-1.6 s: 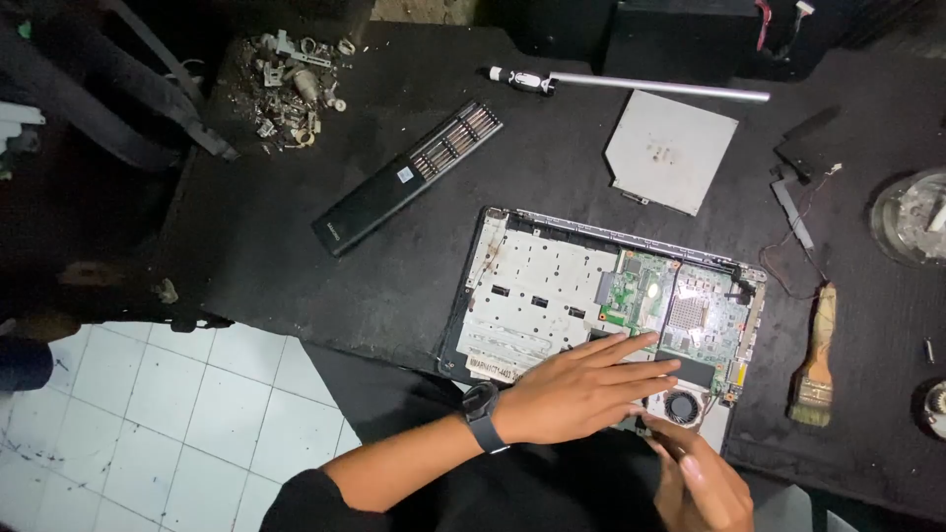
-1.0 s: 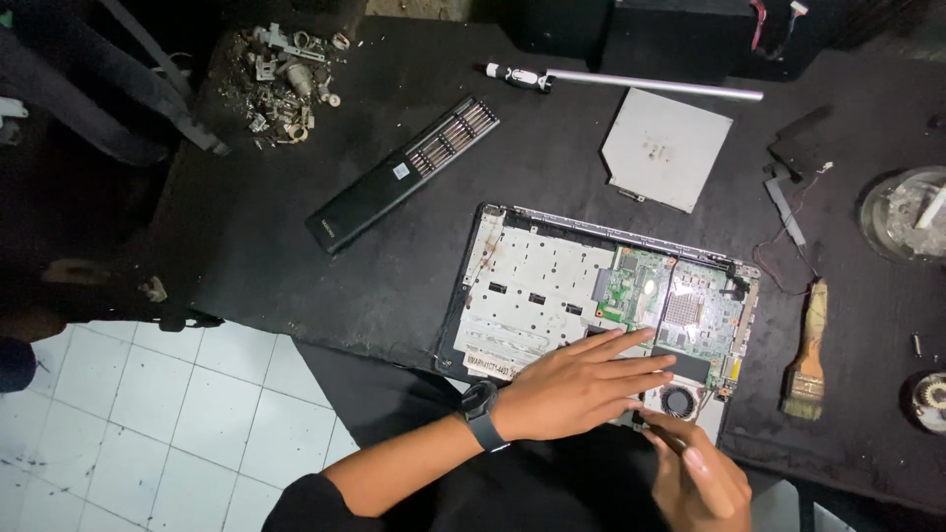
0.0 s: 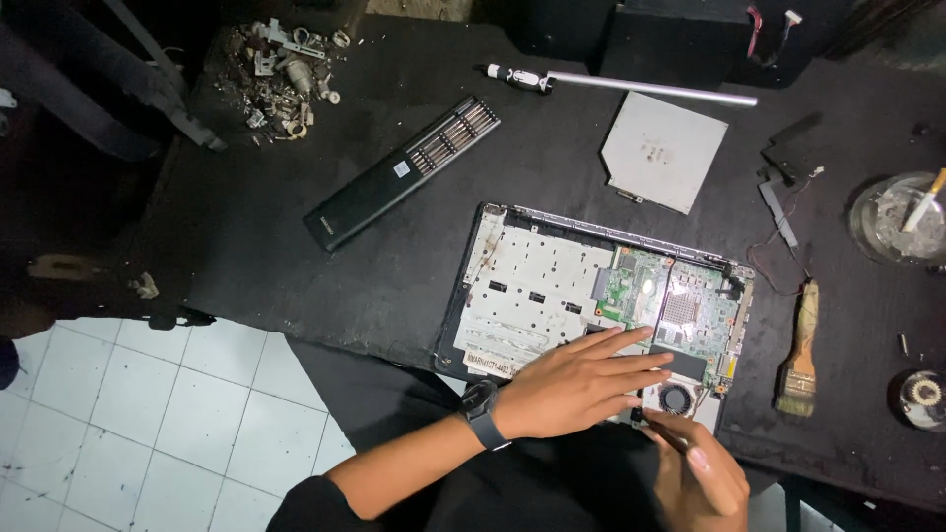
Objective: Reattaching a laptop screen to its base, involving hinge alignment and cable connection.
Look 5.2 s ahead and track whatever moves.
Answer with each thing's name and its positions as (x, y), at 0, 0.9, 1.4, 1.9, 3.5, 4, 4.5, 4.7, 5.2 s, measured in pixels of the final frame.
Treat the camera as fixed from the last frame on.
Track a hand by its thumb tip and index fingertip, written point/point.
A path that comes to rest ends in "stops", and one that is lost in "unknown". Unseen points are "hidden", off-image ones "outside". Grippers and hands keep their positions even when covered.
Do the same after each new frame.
left hand: (632, 402)/(667, 374) (635, 401)/(668, 378) (628, 385)/(646, 378) (525, 407)/(540, 404) outside (539, 485)/(509, 486) outside (325, 424)/(333, 445) (584, 379)/(602, 333)

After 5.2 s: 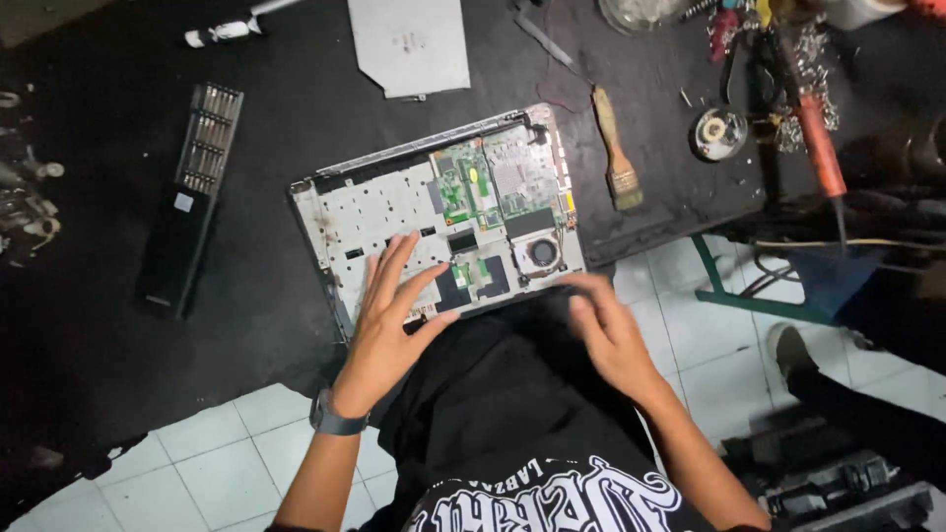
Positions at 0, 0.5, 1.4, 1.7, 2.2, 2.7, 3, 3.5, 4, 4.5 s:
black precision screwdriver: hidden (598, 310) (620, 267) (647, 292) (645, 267) (657, 266) (674, 191) (583, 229) (482, 272) (535, 67)
black plastic laptop speaker: (523, 9) (523, 9) (523, 9) (523, 9) (523, 9) (523, 9) (523, 9) (534, 4) (460, 253) (445, 254)
open laptop with exposed motherboard: (440, 222) (453, 254) (445, 230) stops
left hand: (453, 313)/(445, 268) (467, 353)/(457, 295) (449, 264)/(451, 235) (469, 269)/(470, 240) (474, 266)/(478, 246) (473, 266)/(476, 248) (463, 261)/(470, 247) (461, 269)/(469, 252) (446, 248)/(454, 238) (462, 273)/(466, 267)
right hand: (563, 314)/(555, 287) (586, 319)/(585, 289) (618, 264)/(601, 234) (657, 256)/(664, 227) (648, 257)/(695, 219) (656, 260)/(708, 231) (673, 190)/(656, 171) (537, 34)/(567, 16) (505, 257)/(483, 232) (534, 78)/(565, 72)

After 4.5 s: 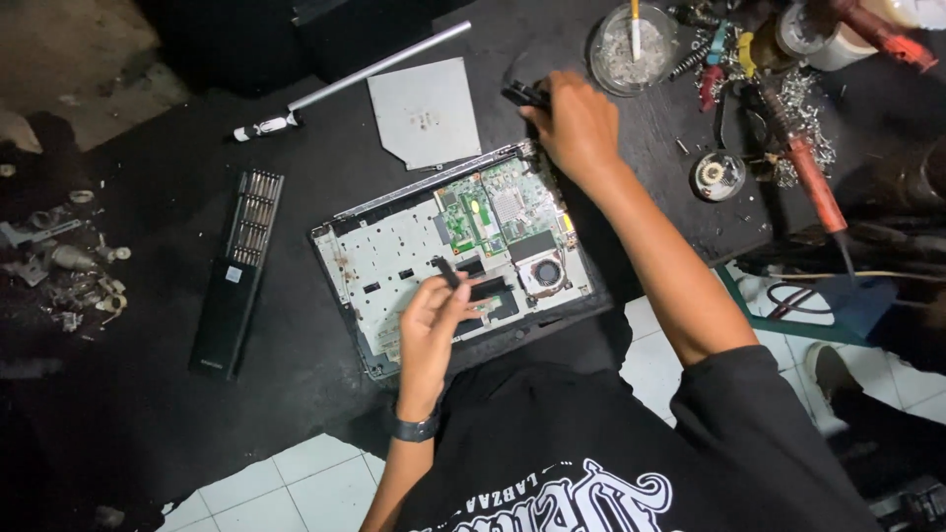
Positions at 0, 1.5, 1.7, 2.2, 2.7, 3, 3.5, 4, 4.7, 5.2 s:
black precision screwdriver: (523, 98) (462, 376) (522, 379) (622, 406) (461, 459) (477, 508) (485, 491) (486, 464) hidden hidden
black plastic laptop speaker: (449, 275) (330, 413) (343, 403) hidden hidden hidden hidden hidden hidden hidden
gray-black laptop speaker with red wire: hidden (406, 339) (460, 344) (526, 326) (375, 418) (374, 463) (387, 452) (392, 422) (357, 352) (356, 350)
thin black antenna cable: (494, 211) (494, 211) (494, 211) (494, 211) (412, 284) (408, 269) (421, 263) stops
left hand: (465, 291)/(469, 285) (347, 402)/(348, 399) (354, 398)/(356, 395) (476, 367)/(486, 353) (534, 391)/(467, 299) (502, 306)/(459, 256) (486, 289)/(492, 264) (526, 307)/(526, 276) (317, 420)/(317, 401) (330, 405)/(335, 386)
right hand: (523, 108)/(552, 99) (453, 371)/(433, 360) (498, 369)/(483, 355) (575, 387)/(566, 366) (435, 441)/(416, 430) (439, 474)/(421, 469) (451, 466)/(431, 459) (455, 441)/(438, 430) (418, 373)/(399, 371) (421, 366)/(397, 369)

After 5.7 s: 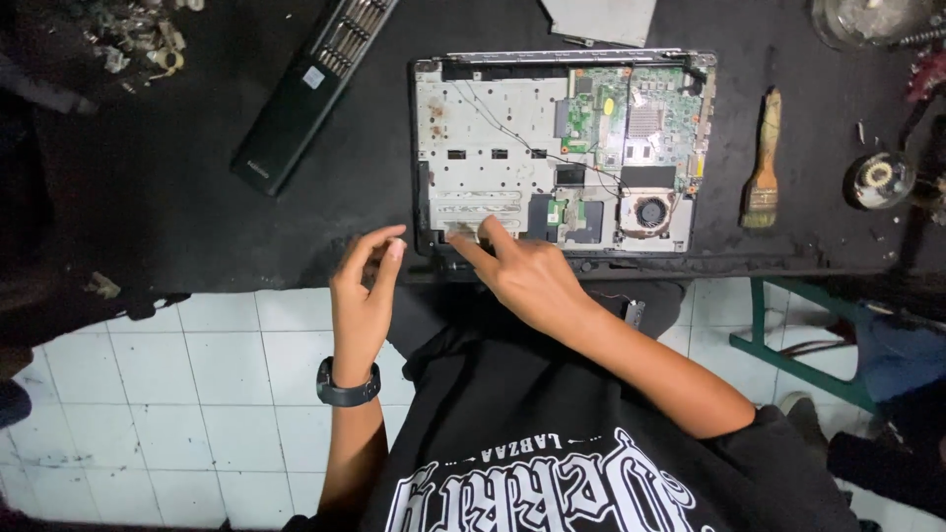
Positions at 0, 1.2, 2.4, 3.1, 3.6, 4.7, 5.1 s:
black precision screwdriver: hidden (635, 336) (717, 281) (746, 271) (720, 216) (708, 190) (707, 187)
gray-black laptop speaker with red wire: (426, 217) (624, 326) (686, 269) hidden hidden hidden hidden
left hand: (395, 243)/(403, 227) (500, 227)/(508, 219) (698, 244)/(710, 251) (707, 246)/(703, 258) (693, 223)/(688, 224) (683, 217)/(682, 212) (683, 218)/(683, 212)
right hand: (489, 257)/(463, 242) (634, 342)/(636, 337) (698, 278)/(706, 258) (723, 261)/(729, 246) (709, 225)/(717, 211) (700, 202)/(710, 185) (696, 202)/(707, 185)

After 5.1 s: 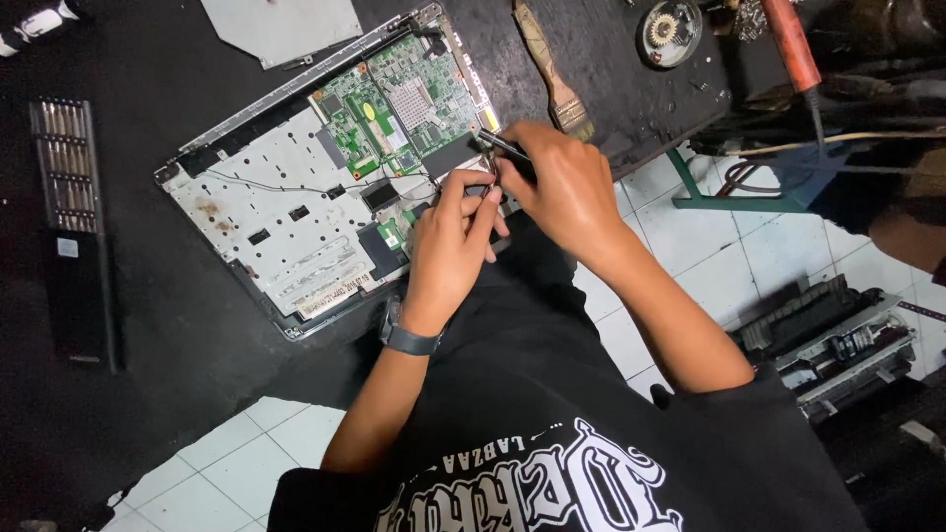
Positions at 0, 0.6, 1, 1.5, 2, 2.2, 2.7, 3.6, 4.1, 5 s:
black precision screwdriver: (504, 145) (504, 144) (509, 145) (506, 147) (507, 142) (506, 141) (507, 137) (530, 156) stops
left hand: (489, 195)/(491, 185) (488, 195)/(492, 184) (488, 194)/(491, 182) (487, 193)/(490, 179) (483, 188)/(488, 178) (483, 188)/(489, 179) (483, 190)/(486, 178) (491, 231)/(489, 213) (489, 230)/(485, 213) (485, 226)/(482, 209)
right hand: (501, 165)/(505, 142) (500, 164)/(504, 145) (503, 161)/(508, 135) (503, 160)/(505, 135) (503, 162)/(505, 134) (502, 160)/(506, 136) (501, 156)/(506, 137) (518, 161)/(523, 154) (521, 159)/(526, 154) (527, 153)/(528, 153)

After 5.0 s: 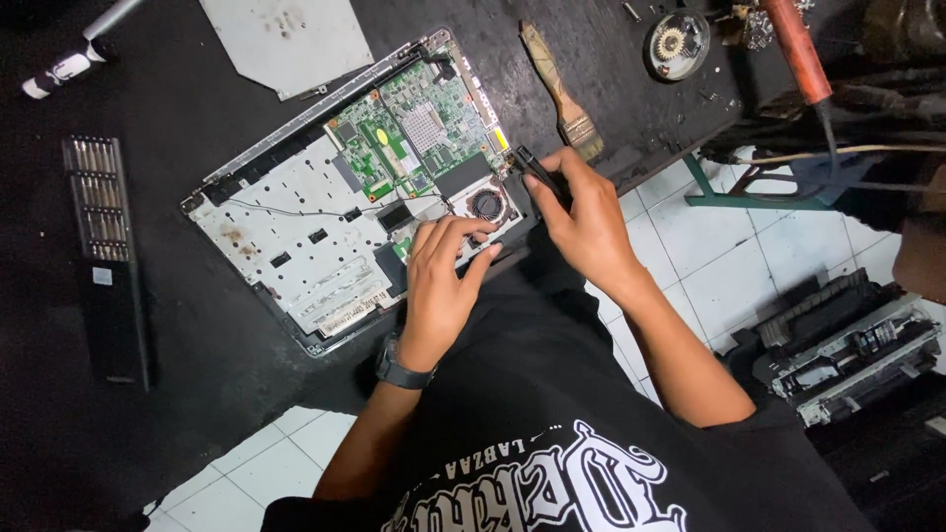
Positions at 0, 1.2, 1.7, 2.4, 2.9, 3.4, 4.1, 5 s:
black precision screwdriver: (540, 174) (548, 177) (546, 245) (538, 239) (369, 340) hidden hidden hidden
gray-black laptop speaker with red wire: (506, 262) (513, 253) (526, 204) (521, 197) stops
left hand: (497, 247)/(494, 232) (487, 250)/(481, 225) (392, 336)/(349, 296) (311, 342)/(295, 336) (266, 350)/(243, 329) (261, 362)/(247, 328) (273, 369)/(258, 337) (305, 354)/(268, 320)
right hand: (536, 175)/(538, 175) (530, 183)/(544, 176) (520, 265)/(537, 188) (516, 259)/(533, 185) (398, 325)/(359, 320) (354, 313)/(351, 322) (358, 330)/(350, 343) (354, 352)/(337, 344)

